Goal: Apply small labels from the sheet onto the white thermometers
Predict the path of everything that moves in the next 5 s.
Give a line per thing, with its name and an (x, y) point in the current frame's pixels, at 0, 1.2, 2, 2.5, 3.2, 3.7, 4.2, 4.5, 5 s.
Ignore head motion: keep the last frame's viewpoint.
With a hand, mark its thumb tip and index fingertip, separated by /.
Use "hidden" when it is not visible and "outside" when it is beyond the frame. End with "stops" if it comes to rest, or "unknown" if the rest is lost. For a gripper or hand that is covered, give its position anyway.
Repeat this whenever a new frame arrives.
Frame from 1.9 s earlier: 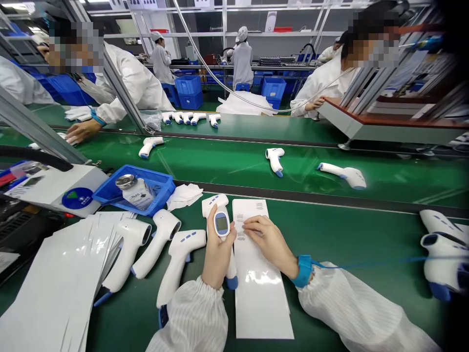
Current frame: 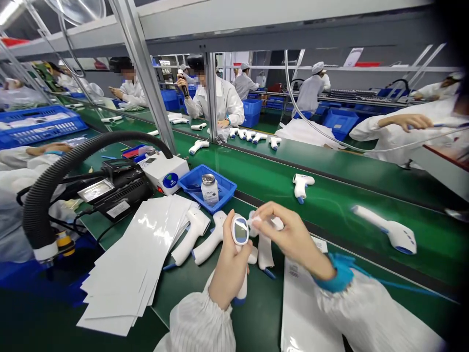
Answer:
white and blue thermometer: (240, 242) (229, 252) (287, 272) (289, 260) (293, 259) (295, 260) (299, 260) (294, 257) (307, 273)
white and blue thermometer: (388, 230) (388, 230) (335, 202) (437, 310) (444, 309) stops
white wiping cloth: (254, 223) (245, 200) stops
left hand: (251, 237)/(232, 212) (243, 246)/(223, 217) (302, 265)/(276, 234) (304, 257)/(285, 228) (304, 259)/(291, 230) (307, 259)/(293, 229) (309, 262)/(298, 231) (306, 258)/(293, 228) (327, 274)/(301, 238)
right hand: (255, 219)/(258, 224) (276, 213)/(271, 215) (334, 209)/(348, 206) (420, 282)/(405, 265) (308, 270)/(305, 274) (311, 272)/(307, 273) (311, 272)/(306, 269) (310, 273)/(307, 278) (330, 274)/(330, 280)

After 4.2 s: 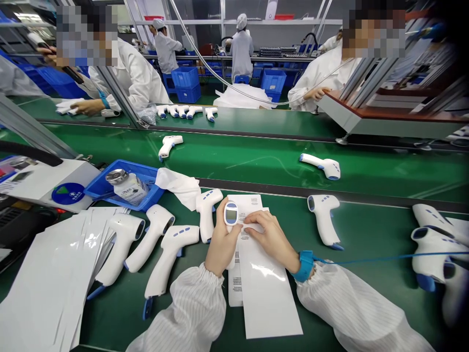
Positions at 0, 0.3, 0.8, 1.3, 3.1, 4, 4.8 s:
white and blue thermometer: (232, 224) (228, 222) (237, 232) (240, 228) hidden (232, 223) (232, 233)
left hand: (239, 221)/(229, 198) (236, 220)/(225, 197) (249, 226)/(232, 203) (249, 238)/(236, 205) unknown
right hand: (247, 227)/(244, 226) (246, 229)/(244, 234) (248, 226)/(248, 231) (243, 212)/(244, 217) (241, 211)/(243, 211) (238, 224)/(237, 208) (245, 212)/(250, 204)

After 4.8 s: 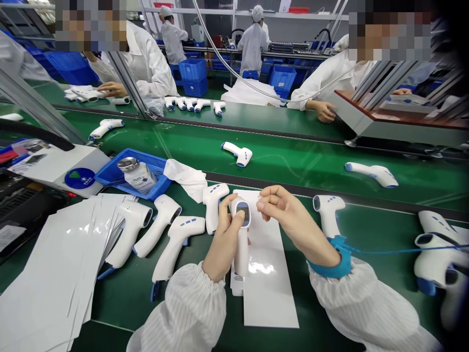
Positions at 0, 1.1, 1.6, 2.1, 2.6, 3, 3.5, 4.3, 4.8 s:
white and blue thermometer: (242, 225) (260, 141) stops
white and blue thermometer: (238, 153) (216, 149) (225, 218) (235, 225) (237, 224) (236, 223) (238, 224) (246, 226) (246, 226)
left hand: (242, 210)/(237, 196) (231, 209)/(234, 197) (225, 203)/(234, 195) (245, 217)/(230, 201) (245, 215)/(231, 198) (246, 215)/(232, 198) (253, 217)/(233, 197) (256, 233)/(240, 201) (254, 233)/(240, 201)
right hand: (255, 206)/(259, 198) (220, 152)/(232, 148) (241, 204)/(231, 187) (256, 212)/(252, 210) (248, 203)/(245, 206) (246, 204)/(245, 207) (259, 234)/(262, 238) (250, 207)/(249, 211) (249, 208)/(248, 210)

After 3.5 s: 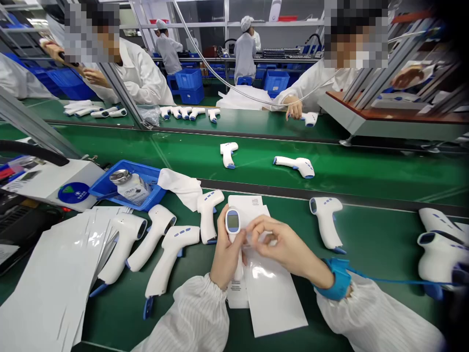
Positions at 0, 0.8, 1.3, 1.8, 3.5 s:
white and blue thermometer: (234, 232) (235, 229) (235, 228) (235, 229) (224, 163)
white and blue thermometer: (295, 164) (295, 164) (295, 164) (295, 164) (237, 148)
glossy white backing sheet: (273, 282) (273, 282) (273, 282) (273, 282) (267, 268)
left hand: (245, 225)/(226, 205) (250, 241)/(234, 208) (248, 241)/(234, 208) (240, 230)/(232, 210) (278, 315)/(298, 294)
right hand: (252, 243)/(255, 246) (242, 215)/(242, 218) (242, 215)/(241, 218) (242, 216)/(241, 219) (242, 160)/(244, 160)

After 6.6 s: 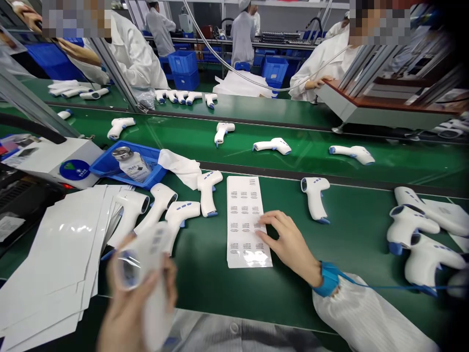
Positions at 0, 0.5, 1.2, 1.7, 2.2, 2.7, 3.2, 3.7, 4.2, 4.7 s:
white and blue thermometer: (149, 269) (242, 231) (243, 231) (243, 232) (243, 231) (244, 232) (243, 231) (240, 223) (243, 232) (233, 225)
left hand: (164, 273)/(145, 246) (252, 224)/(237, 202) (254, 226)/(241, 203) (252, 227)/(241, 203) (251, 229)/(242, 204) (244, 225)/(240, 205) (241, 214)/(244, 206) (240, 215)/(238, 202) (249, 230)/(241, 202) (238, 234)/(222, 193)
right hand: (258, 231)/(257, 225) (262, 238)/(258, 242) (251, 223)/(252, 226) (244, 210)/(246, 214) (244, 212)/(246, 215) (247, 213)/(245, 215) (249, 203)/(247, 207) (247, 218)/(252, 219) (239, 220)/(245, 202) (230, 227)/(227, 202)

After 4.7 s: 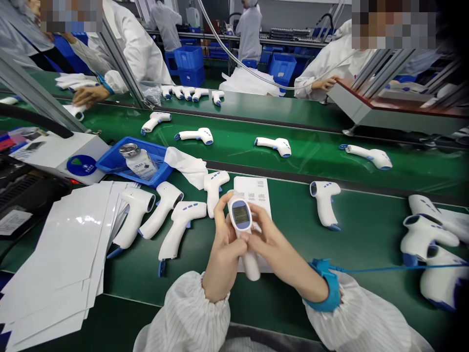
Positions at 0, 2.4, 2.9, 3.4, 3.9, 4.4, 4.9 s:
white and blue thermometer: (244, 230) (184, 128) stops
white and blue thermometer: (195, 136) hidden hidden (223, 213) (240, 236) (247, 229) (247, 229)
white and blue thermometer: (368, 155) (368, 155) (370, 194) (371, 225) stops
right hand: (241, 233)/(238, 206) (337, 158)/(347, 154) unknown

